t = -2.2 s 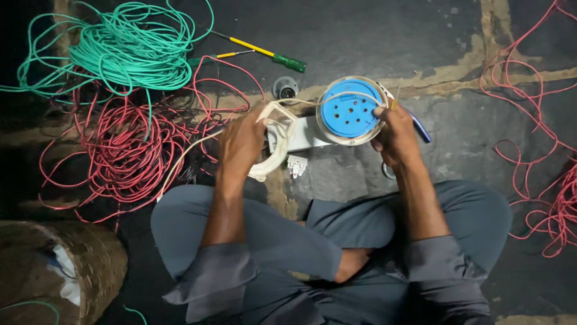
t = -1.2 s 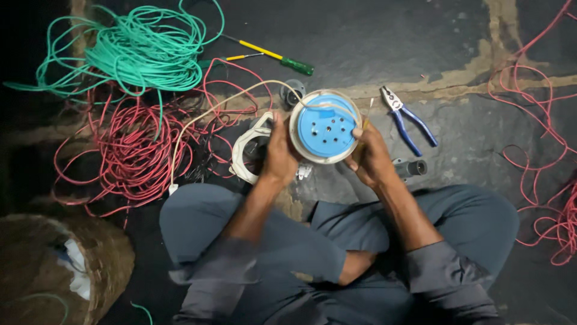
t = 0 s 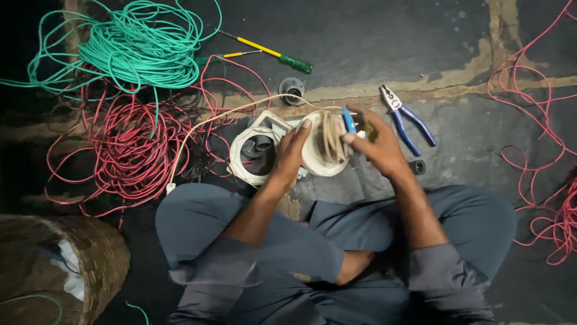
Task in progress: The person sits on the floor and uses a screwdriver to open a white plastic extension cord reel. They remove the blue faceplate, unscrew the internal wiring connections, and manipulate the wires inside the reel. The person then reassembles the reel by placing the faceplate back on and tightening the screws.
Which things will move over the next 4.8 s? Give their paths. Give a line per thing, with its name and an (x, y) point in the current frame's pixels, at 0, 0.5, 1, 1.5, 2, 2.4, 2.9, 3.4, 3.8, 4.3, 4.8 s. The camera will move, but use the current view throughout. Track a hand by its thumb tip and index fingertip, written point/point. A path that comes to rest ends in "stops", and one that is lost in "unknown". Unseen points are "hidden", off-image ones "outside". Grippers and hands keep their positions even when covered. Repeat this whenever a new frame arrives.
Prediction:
blue-faced socket spool with beige cord: (337, 135) (377, 120) (369, 132) (337, 148) (322, 149) (331, 142) (319, 149) (324, 149) (323, 154) stops
round white reel back cover: (321, 147) (306, 145) (310, 145) (299, 130) stops
translucent yellow-handled screwdriver: (368, 132) hidden hidden hidden (361, 134) (371, 129) (357, 150) (393, 127) (417, 135) (392, 147) (372, 151)
left hand: (306, 124)/(317, 124) (297, 127)/(292, 118) (298, 124)/(294, 115) (309, 129)/(327, 127) (296, 127)/(309, 133) (331, 157)/(316, 119) (326, 165)/(309, 116) (322, 170)/(321, 115) (304, 145)/(324, 120) (304, 141)/(322, 126) (309, 140)/(327, 126)
right hand: (347, 140)/(352, 110) (409, 100)/(363, 100) (399, 107)/(360, 104) (371, 126)/(337, 130) (341, 143)/(338, 127) (358, 129)/(349, 128) (342, 145)/(341, 147) (392, 135)/(403, 109) (428, 138)/(415, 106) (378, 149)/(381, 139) (353, 156)/(363, 144)

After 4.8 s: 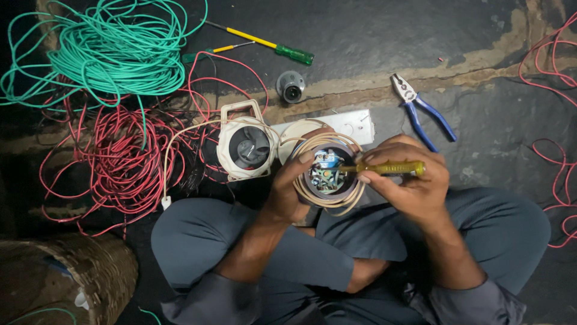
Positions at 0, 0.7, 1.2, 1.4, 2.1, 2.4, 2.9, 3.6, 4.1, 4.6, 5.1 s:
blue-faced socket spool with beige cord: (328, 171) (327, 171) (332, 174) (331, 174) (332, 175) (329, 174) (324, 171) (312, 161) (309, 157) (300, 157) (303, 157)
translucent yellow-handled screwdriver: (385, 168) (386, 163) (400, 164) (398, 163) (393, 168) (383, 163) (411, 170) (400, 181) (394, 174) (379, 178) (383, 178)
left hand: (309, 156)/(331, 133) (303, 151)/(332, 135) (313, 160)/(333, 135) (312, 160)/(332, 135) (319, 159)/(334, 140) (317, 159)/(332, 140) (311, 174)/(325, 132) (309, 175)/(300, 122) (316, 181)/(297, 128) (302, 176)/(273, 129) (308, 181)/(281, 131)
right hand: (362, 173)/(373, 159) (363, 164)/(374, 152) (377, 160)/(391, 154) (373, 162)/(387, 152) (378, 175)/(379, 160) (362, 169)/(373, 156) (386, 175)/(397, 166) (374, 173)/(395, 174) (369, 165)/(389, 168) (352, 180)/(370, 169) (358, 168)/(381, 181)

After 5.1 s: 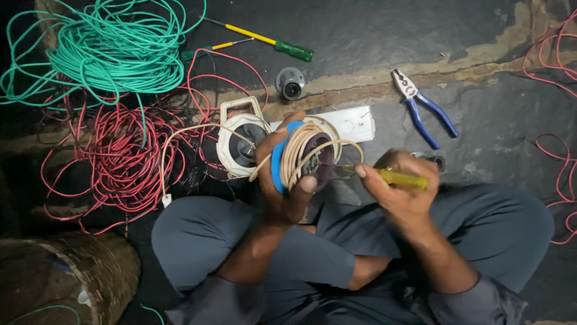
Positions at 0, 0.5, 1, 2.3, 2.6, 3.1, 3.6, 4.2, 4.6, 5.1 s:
blue-faced socket spool with beige cord: (303, 156) (301, 155) (301, 151) (299, 153) (300, 153) (298, 153) (291, 152) (290, 157) (298, 158) (298, 150)
translucent yellow-handled screwdriver: (386, 176) (375, 159) (359, 166) (357, 167) (357, 167) (356, 167) (350, 166) (355, 167) (359, 165) (369, 163)
left hand: (309, 181)/(281, 130) (305, 179)/(278, 127) (297, 161)/(288, 119) (297, 164)/(286, 120) (297, 165)/(285, 120) (296, 164)/(284, 119) (291, 167)/(272, 124) (297, 179)/(275, 135) (306, 184)/(287, 139) (293, 161)/(280, 117)
right hand: (360, 166)/(384, 180) (363, 165)/(387, 149) (368, 173)/(370, 157) (365, 176)/(372, 163) (363, 177)/(369, 163) (363, 180)/(369, 163) (356, 174)/(360, 158) (358, 164)/(357, 163) (363, 160)/(360, 165) (372, 164)/(368, 155)

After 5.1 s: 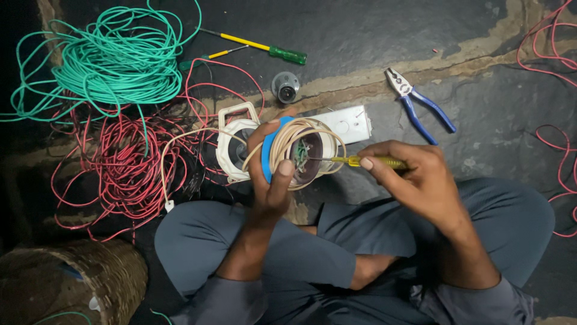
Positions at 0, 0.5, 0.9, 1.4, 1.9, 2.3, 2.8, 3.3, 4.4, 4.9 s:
translucent yellow-handled screwdriver: (365, 162) (362, 163) (370, 162) (366, 164) (344, 159) (341, 156) (347, 160) (341, 157) (339, 162) (342, 164)
left hand: (288, 163)/(275, 121) (275, 152)/(282, 114) (278, 154)/(285, 116) (292, 163)/(287, 120) (288, 161)/(277, 118) (293, 167)/(283, 121) (291, 167)/(279, 122) (290, 165)/(280, 119) (293, 165)/(283, 122) (298, 165)/(288, 125)
right hand: (368, 164)/(364, 155) (376, 172)/(376, 160) (378, 172)/(379, 165) (367, 182)/(361, 169) (359, 177)/(349, 152) (360, 176)/(348, 151) (369, 178)/(359, 158) (364, 177)/(351, 154) (352, 176)/(346, 154) (350, 173)/(348, 156)

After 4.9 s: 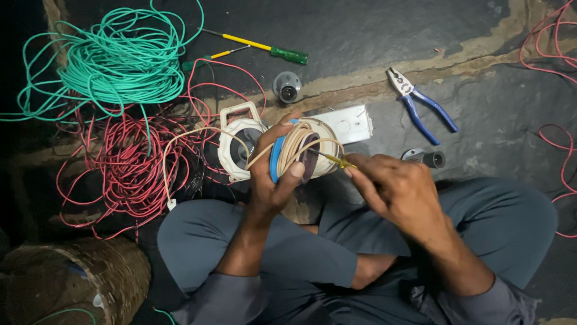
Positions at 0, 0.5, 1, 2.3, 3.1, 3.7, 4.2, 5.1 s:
blue-faced socket spool with beige cord: (295, 153) (298, 154) (297, 151) (336, 137) (326, 145) (325, 151) (321, 132) (302, 127)
translucent yellow-handled screwdriver: (343, 163) (341, 163) (345, 162) (383, 135) (381, 126) (391, 138) (356, 180) (373, 178)
left hand: (298, 164)/(288, 125) (302, 165)/(291, 128) (298, 163)/(287, 121) (285, 132)/(330, 142) (311, 149)/(314, 129) (307, 152)/(313, 127) (280, 135)/(306, 133) (310, 166)/(298, 136)
right hand: (351, 173)/(349, 156) (349, 169)/(348, 159) (358, 167)/(356, 160) (358, 132)/(355, 124) (361, 146)/(347, 138) (355, 164)/(347, 131) (335, 162)/(336, 146) (377, 184)/(368, 161)

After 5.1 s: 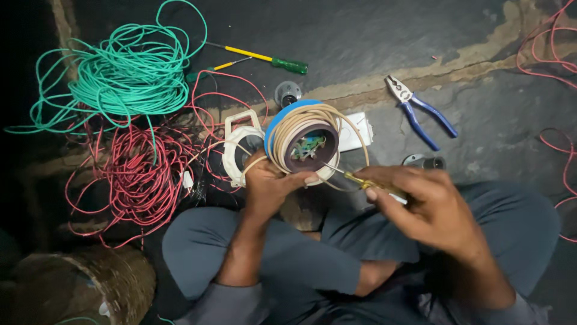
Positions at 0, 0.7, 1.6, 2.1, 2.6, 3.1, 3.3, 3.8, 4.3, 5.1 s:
blue-faced socket spool with beige cord: (303, 138) (303, 139) (298, 138) (300, 135) (300, 134) (303, 135) (301, 134) (300, 133) (304, 134) (333, 140)
translucent yellow-handled screwdriver: (370, 186) (346, 183) (342, 175) (335, 172) (331, 166) (331, 167) (333, 166) (345, 168) (389, 161) hidden
left hand: (311, 176)/(300, 147) (313, 174)/(300, 140) (313, 168)/(295, 140) (314, 164)/(299, 140) (315, 162)/(298, 138) (317, 165)/(302, 142) (314, 163)/(298, 140) (312, 166)/(295, 142) (315, 167)/(299, 145) (343, 171)/(332, 150)
right hand: (374, 192)/(365, 170) (364, 196)/(353, 182) (356, 173)/(340, 173) (343, 173)/(333, 169) (338, 182)/(338, 165) (348, 199)/(331, 168) (349, 196)/(330, 166) (360, 191)/(338, 167) (369, 164)/(370, 154) (343, 159)/(348, 151)

